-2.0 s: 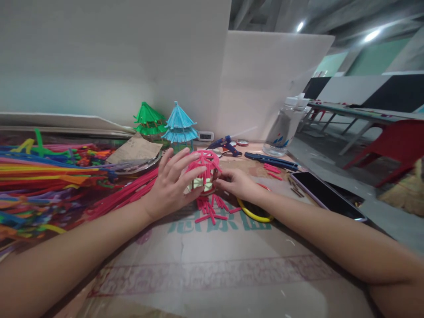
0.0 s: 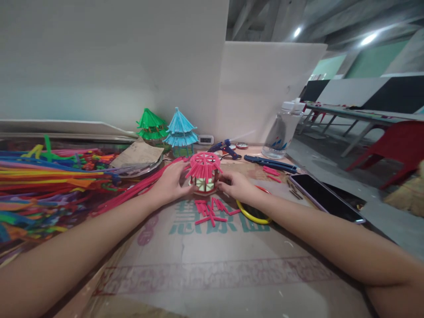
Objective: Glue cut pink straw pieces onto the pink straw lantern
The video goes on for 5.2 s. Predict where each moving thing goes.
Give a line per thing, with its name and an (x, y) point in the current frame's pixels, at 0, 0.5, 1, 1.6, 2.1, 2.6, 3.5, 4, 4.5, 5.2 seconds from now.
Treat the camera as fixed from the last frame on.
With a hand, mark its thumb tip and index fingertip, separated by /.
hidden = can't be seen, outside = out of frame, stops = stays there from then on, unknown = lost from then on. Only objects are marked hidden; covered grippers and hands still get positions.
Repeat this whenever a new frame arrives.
pink straw lantern: (205, 172) (207, 173) (200, 167) (202, 169) (202, 169) (202, 170) (201, 170) (204, 171) (207, 184) (209, 185)
left hand: (198, 186)/(194, 164) (197, 184)/(196, 173) (196, 181)/(190, 183) (190, 176)/(191, 177) (190, 176)/(189, 177) (190, 176)/(190, 178) (192, 178)/(191, 177) (189, 174)/(191, 174) unknown
right hand: (217, 184)/(213, 185) (216, 184)/(210, 183) (218, 174)/(219, 178) (219, 177)/(220, 186) (211, 180)/(217, 189) (210, 182)/(217, 189) (209, 181)/(216, 191) (218, 172)/(219, 169) (216, 188)/(208, 191) (214, 189)/(208, 189)

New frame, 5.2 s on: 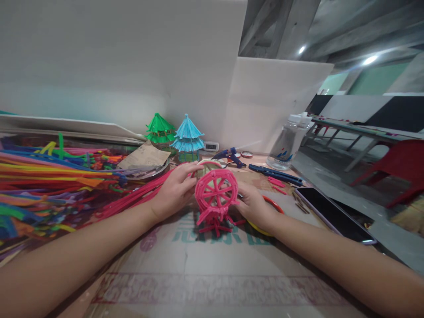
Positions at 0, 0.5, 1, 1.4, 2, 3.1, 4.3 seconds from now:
pink straw lantern: (215, 193) (212, 189) (212, 190) (213, 187) (213, 189) (212, 182) (208, 178)
left hand: (201, 188)/(208, 180) (199, 189)/(207, 176) (199, 187)/(207, 177) (197, 184)/(206, 178) (197, 184)/(206, 178) (198, 186)/(205, 180) (200, 189)/(196, 188)
right hand: (221, 197)/(214, 197) (221, 195)/(218, 201) (222, 194)/(217, 199) (219, 196)/(214, 199) (218, 197)/(213, 200) (220, 192)/(217, 201) (223, 188)/(219, 192)

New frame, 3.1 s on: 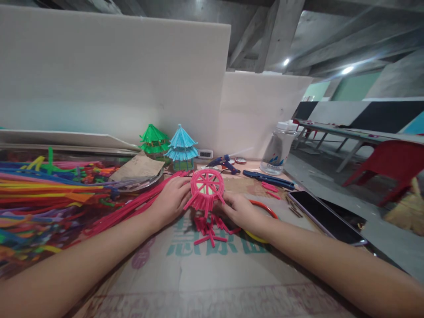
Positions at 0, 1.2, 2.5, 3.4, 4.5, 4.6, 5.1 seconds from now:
left hand: (192, 195)/(199, 188) (195, 198)/(191, 197) (197, 200)/(195, 191) (196, 201)/(195, 192) (194, 198)/(190, 199) stops
right hand: (214, 200)/(212, 209) (218, 196)/(214, 200) (215, 199)/(213, 186) (215, 200)/(212, 190) (248, 173)/(247, 171) (247, 174)/(245, 169) (232, 170)/(231, 164)

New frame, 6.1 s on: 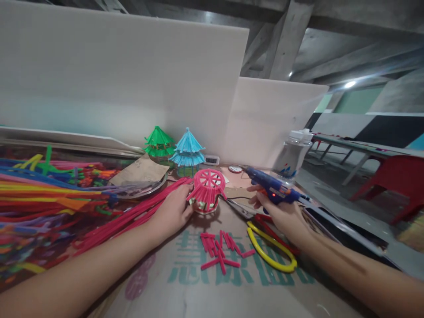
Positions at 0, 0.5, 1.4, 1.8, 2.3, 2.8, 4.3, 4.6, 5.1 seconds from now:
blue hot glue gun: (273, 187) (264, 212) (261, 214) stops
right hand: (255, 190)/(250, 190) (248, 216)/(252, 218) (246, 219)/(254, 220) (247, 218)/(255, 222) (251, 218)/(258, 222) (247, 218)/(255, 222) (247, 222)/(248, 221) stops

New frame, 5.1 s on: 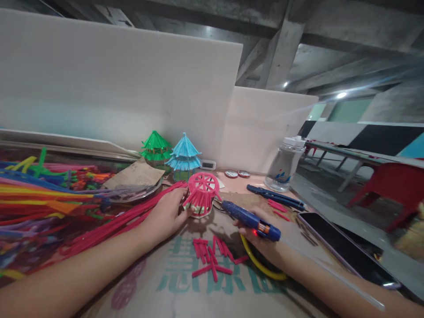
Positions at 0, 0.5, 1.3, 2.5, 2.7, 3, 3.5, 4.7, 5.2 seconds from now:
blue hot glue gun: (250, 221) (251, 220) (253, 219) (252, 220) (252, 220) (251, 220) (250, 220) (228, 175) (229, 177)
right hand: (239, 228)/(238, 226) (239, 226)/(239, 225) (241, 224)/(245, 222) (240, 225)/(242, 215) (239, 225)/(241, 215) (239, 225)/(241, 216) (240, 225)/(240, 217) (224, 181)/(226, 182) (238, 204)/(241, 205)

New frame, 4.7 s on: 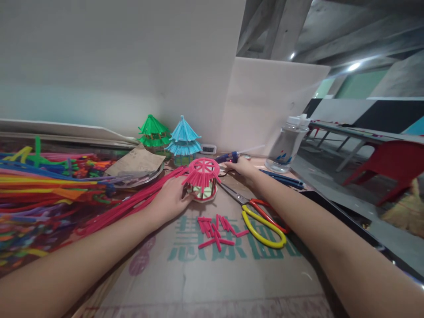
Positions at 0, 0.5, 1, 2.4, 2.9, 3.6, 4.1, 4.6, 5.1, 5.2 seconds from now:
short cut pink straw piece: (241, 234) (241, 234) (229, 228) (223, 186) (224, 186) (218, 188) (219, 189) (217, 188) (221, 186) (221, 186)
left hand: (197, 191)/(194, 186) (199, 192)/(195, 184) (198, 191)/(195, 182) (194, 193)/(196, 181) (195, 193)/(197, 181) (196, 190)/(199, 182) (195, 190)/(199, 180) (194, 191)/(195, 181) (197, 190)/(201, 180) (196, 191)/(200, 180)
right hand: (225, 164)/(227, 165) (240, 185)/(242, 186) (231, 224)/(231, 227) (223, 195)/(227, 202) (224, 193)/(230, 199) (232, 201)/(231, 193) (231, 204)/(230, 194) (231, 204)/(229, 194) (226, 207)/(227, 181) (225, 207)/(224, 182)

